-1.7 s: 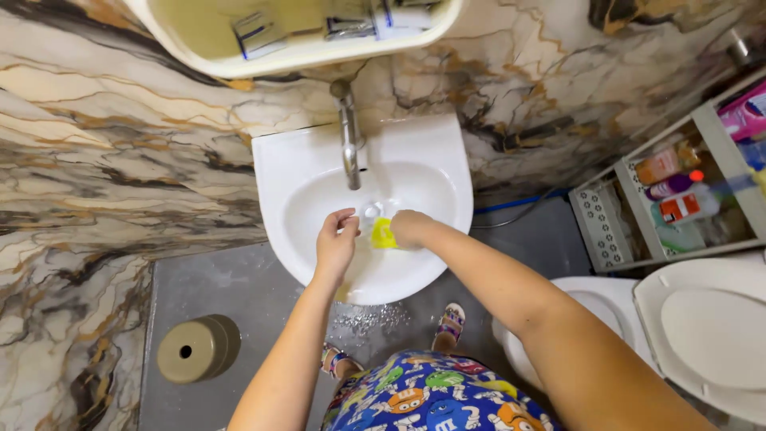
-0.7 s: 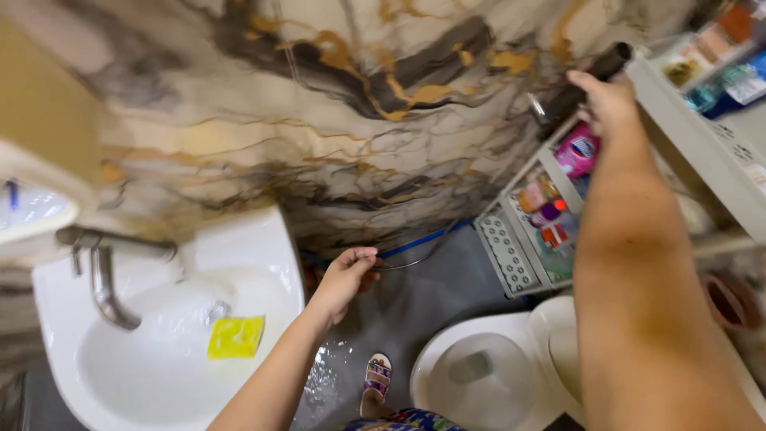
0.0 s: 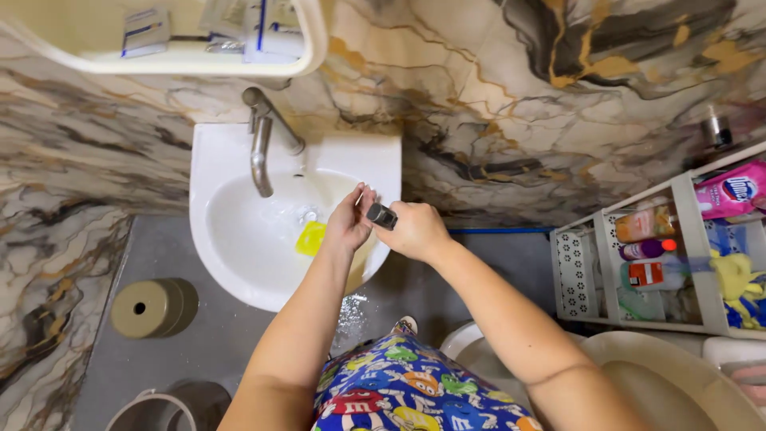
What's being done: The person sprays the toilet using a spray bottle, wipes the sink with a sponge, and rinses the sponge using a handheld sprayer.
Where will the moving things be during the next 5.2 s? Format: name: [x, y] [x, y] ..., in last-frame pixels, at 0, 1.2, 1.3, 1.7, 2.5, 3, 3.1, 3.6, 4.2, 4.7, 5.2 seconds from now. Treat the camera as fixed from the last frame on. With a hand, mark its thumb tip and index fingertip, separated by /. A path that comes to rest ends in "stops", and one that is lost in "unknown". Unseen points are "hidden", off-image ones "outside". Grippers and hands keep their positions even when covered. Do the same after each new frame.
dark metal handheld sprayer: [384, 218] [337, 251] [339, 250] [336, 255] [338, 260] [349, 258] [350, 259] [375, 255] [443, 240] [435, 238] [312, 260]
left hand: [357, 187]/[363, 187] [355, 197]/[360, 199] [352, 198]/[357, 203] [352, 207]/[352, 210] [345, 202]/[350, 199] [347, 206]/[353, 210] [349, 211]/[352, 213] [337, 233]/[332, 217] [265, 421]/[267, 408] [290, 429]/[301, 388] [321, 288]/[313, 250]
right hand: [378, 225]/[397, 222] [353, 264]/[364, 252] [354, 265]/[368, 255] [353, 266]/[368, 259] [357, 270]/[367, 263] [368, 269]/[376, 259] [370, 269]/[378, 259] [395, 267]/[402, 259] [437, 258]/[451, 251] [434, 258]/[450, 251] [320, 262]/[334, 256]

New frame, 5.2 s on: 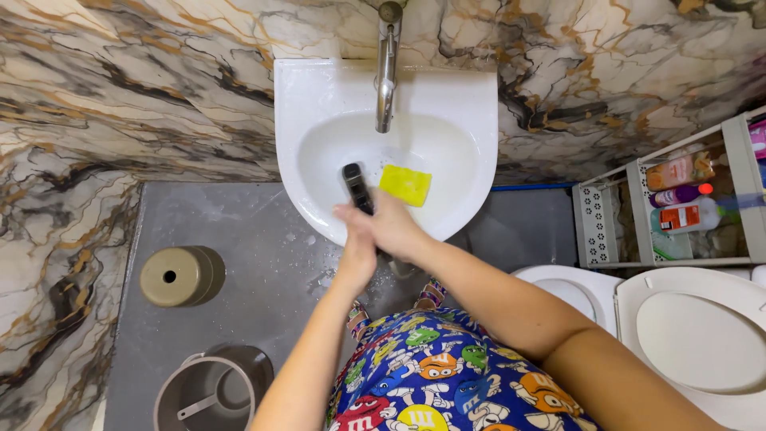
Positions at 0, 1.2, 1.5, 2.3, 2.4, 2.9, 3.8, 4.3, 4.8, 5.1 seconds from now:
yellow and green sponge: [405, 184] [402, 192] [389, 179] [394, 160] [392, 159] [385, 151] [388, 164] [382, 155] [380, 162] [385, 151]
dark metal handheld sprayer: [359, 194] [318, 238] [344, 212] [356, 199] [356, 199] [348, 202] [363, 207] [353, 208] [360, 205] [355, 210]
left hand: [361, 227]/[348, 195] [312, 238]/[335, 235] [338, 200]/[357, 213] [349, 181]/[368, 200] [349, 181]/[369, 200] [340, 182]/[362, 200] [356, 190]/[376, 207] [343, 189]/[365, 203] [349, 186]/[372, 202] [345, 191]/[368, 207]
right hand: [354, 208]/[364, 205] [398, 194]/[411, 182] [390, 168]/[382, 166] [393, 139]/[385, 134] [387, 138]/[381, 133] [390, 132]/[379, 140] [390, 138]/[379, 139] [395, 126]/[377, 137] [386, 137]/[360, 146] [388, 138]/[379, 132]

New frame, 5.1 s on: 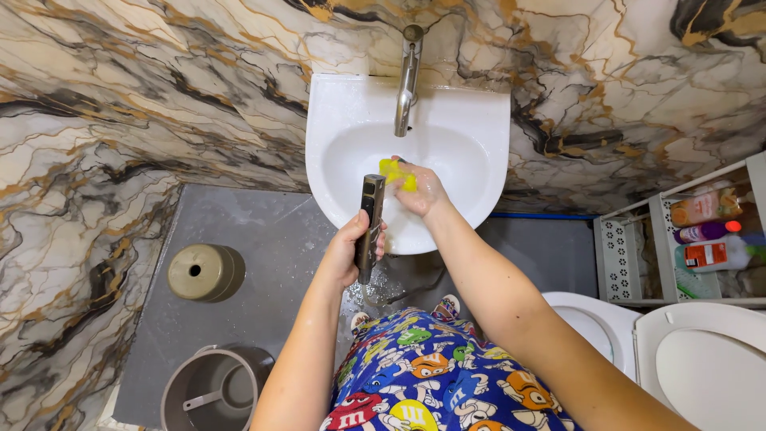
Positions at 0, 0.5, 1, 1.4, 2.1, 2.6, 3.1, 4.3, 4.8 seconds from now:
yellow and green sponge: [397, 175] [391, 179] [390, 176] [394, 179] [389, 197] [403, 188] [398, 180] [374, 181] [369, 187]
dark metal handheld sprayer: [370, 226] [369, 222] [363, 222] [366, 222] [369, 222] [354, 227] [344, 238] [364, 238] [347, 234]
left hand: [362, 208]/[382, 224] [360, 205]/[380, 221] [354, 204]/[376, 220] [357, 203]/[378, 219] [361, 204]/[381, 220] [346, 209]/[368, 224] [336, 223]/[357, 236] [357, 219]/[373, 236] [339, 215]/[359, 232]
right hand: [401, 163]/[393, 157] [385, 163]/[384, 177] [386, 201]/[407, 141] [409, 168]/[383, 168] [383, 169]/[378, 180] [392, 201]/[400, 178] [399, 191]/[397, 179] [390, 168]/[366, 173] [363, 175]/[358, 176]

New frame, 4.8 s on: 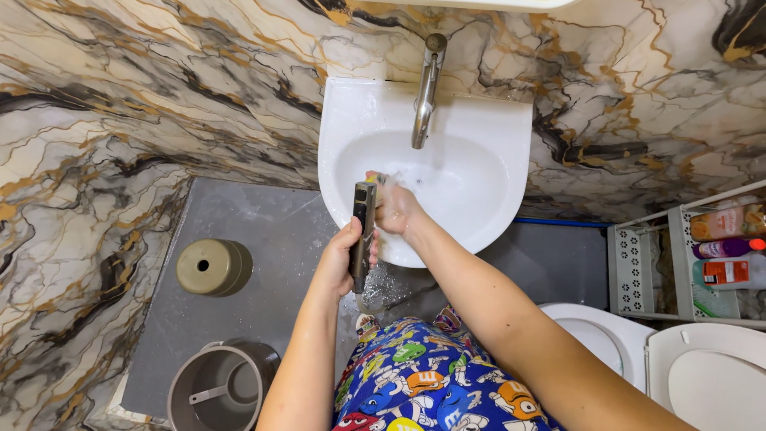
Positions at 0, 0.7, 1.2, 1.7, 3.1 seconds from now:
yellow and green sponge: [383, 187] [382, 188] [384, 190] hidden [468, 189]
dark metal handheld sprayer: [361, 235] [361, 234] [357, 226] [370, 222] [458, 222]
left hand: [354, 215]/[373, 233] [352, 214]/[372, 231] [351, 206]/[370, 224] [361, 200]/[380, 220] [482, 242]/[476, 232]
right hand: [378, 175]/[372, 176] [385, 174]/[369, 181] [396, 170]/[373, 178] [378, 166]/[373, 165] [464, 182]/[450, 192]

